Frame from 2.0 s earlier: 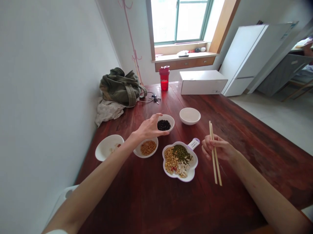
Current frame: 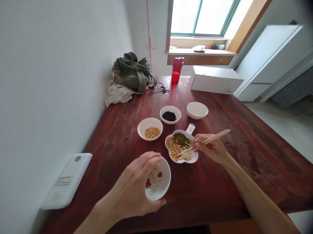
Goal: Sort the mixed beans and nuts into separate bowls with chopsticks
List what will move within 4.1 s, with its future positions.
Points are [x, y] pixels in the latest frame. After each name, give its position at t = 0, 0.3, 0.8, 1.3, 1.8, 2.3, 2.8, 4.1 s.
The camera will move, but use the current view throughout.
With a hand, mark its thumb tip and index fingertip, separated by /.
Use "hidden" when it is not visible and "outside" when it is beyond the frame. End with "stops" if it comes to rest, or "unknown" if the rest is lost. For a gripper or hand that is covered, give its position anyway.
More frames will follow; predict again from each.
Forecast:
pair of wooden chopsticks: [204, 143] [204, 143] [206, 139] [208, 135] [204, 138] [204, 140] [204, 140] [207, 135]
white bowl of pale seeds and red peanuts: [156, 177] [162, 181] [164, 178] [163, 176] stops
red peanut: [178, 157] [178, 157] [178, 157] [178, 157] [178, 157] [175, 154] [174, 155] [163, 174]
left hand: [160, 203]/[164, 161] [170, 216]/[172, 169] [165, 193]/[164, 165] [158, 164]/[162, 157] stops
right hand: [193, 144]/[192, 150] [193, 145]/[192, 150] [196, 140]/[194, 145] [199, 135]/[198, 140] [192, 139]/[192, 143] [191, 141]/[191, 147] [192, 141]/[192, 147] [195, 135]/[196, 141]

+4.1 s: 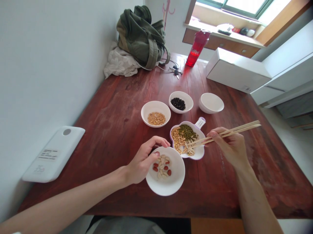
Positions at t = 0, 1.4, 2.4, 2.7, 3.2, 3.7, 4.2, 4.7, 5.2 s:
pair of wooden chopsticks: [223, 135] [242, 168] [226, 139] [228, 140] [229, 145] [227, 149] [243, 153] [230, 155] [224, 156]
right hand: [209, 132]/[207, 137] [235, 161]/[225, 165] [217, 132]/[213, 136] [217, 133]/[213, 137] [214, 137]/[211, 141] [210, 141]/[206, 146] [227, 145]/[221, 150] [211, 145]/[207, 149] [206, 147]/[201, 151]

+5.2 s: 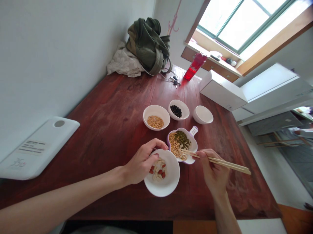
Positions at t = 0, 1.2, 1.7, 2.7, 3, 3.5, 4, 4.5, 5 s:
pair of wooden chopsticks: [215, 161] [222, 164] [228, 163] [221, 161] [223, 160] [230, 163] [221, 162] [237, 170] [224, 162]
right hand: [200, 152]/[196, 156] [206, 157]/[203, 160] [212, 156]/[209, 158] [205, 155]/[201, 159] [211, 154]/[207, 157] [217, 156]/[212, 158] [207, 154]/[203, 156] [221, 160]/[215, 164] [211, 154]/[207, 157]

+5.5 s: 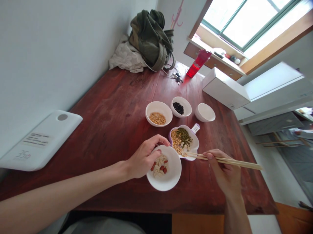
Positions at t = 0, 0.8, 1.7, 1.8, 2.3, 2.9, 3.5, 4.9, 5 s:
pair of wooden chopsticks: [222, 161] [221, 162] [226, 164] [222, 162] [236, 171] [224, 158] stops
right hand: [206, 155]/[203, 158] [203, 155]/[200, 158] [210, 156]/[206, 157] [207, 155]/[202, 157] [218, 161]/[213, 164] [210, 151]/[206, 153] [212, 152]/[208, 155] [210, 149]/[205, 152] [212, 149]/[207, 152]

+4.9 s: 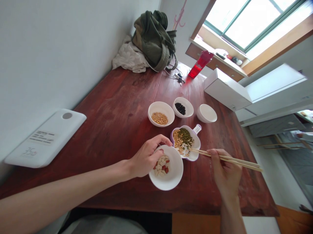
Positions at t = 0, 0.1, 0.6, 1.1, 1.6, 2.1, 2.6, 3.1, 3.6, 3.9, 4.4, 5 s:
pair of wooden chopsticks: [224, 158] [227, 158] [236, 165] [216, 159] [222, 161] [215, 159] [216, 157] [216, 160] [228, 160] [220, 182] [203, 170] [195, 173]
right hand: [212, 150]/[207, 152] [215, 150]/[209, 153] [221, 157]/[215, 161] [200, 151]/[196, 154] [205, 153]/[201, 155] [200, 151]/[195, 153] [202, 149]/[197, 152] [201, 152]/[196, 155] [214, 152]/[208, 155] [196, 172]/[191, 173] [178, 168]/[176, 169] [169, 169]/[169, 172]

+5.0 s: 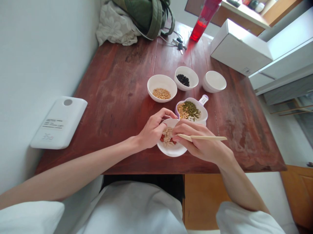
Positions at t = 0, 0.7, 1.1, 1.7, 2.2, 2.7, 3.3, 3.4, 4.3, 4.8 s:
pair of wooden chopsticks: [200, 138] [263, 118] [238, 118] [231, 121] [232, 128] [258, 137] [233, 133] [232, 133] [238, 127] [230, 131]
left hand: [168, 125]/[175, 120] [171, 120]/[175, 120] stops
right hand: [174, 137]/[174, 140] [230, 114]/[227, 116] [217, 116]/[215, 118] [212, 119]/[209, 122] [214, 124]/[211, 126] [228, 129]/[226, 131] [212, 126]/[210, 128] [212, 126]/[210, 128] [219, 120]/[216, 122] [211, 124]/[209, 125]

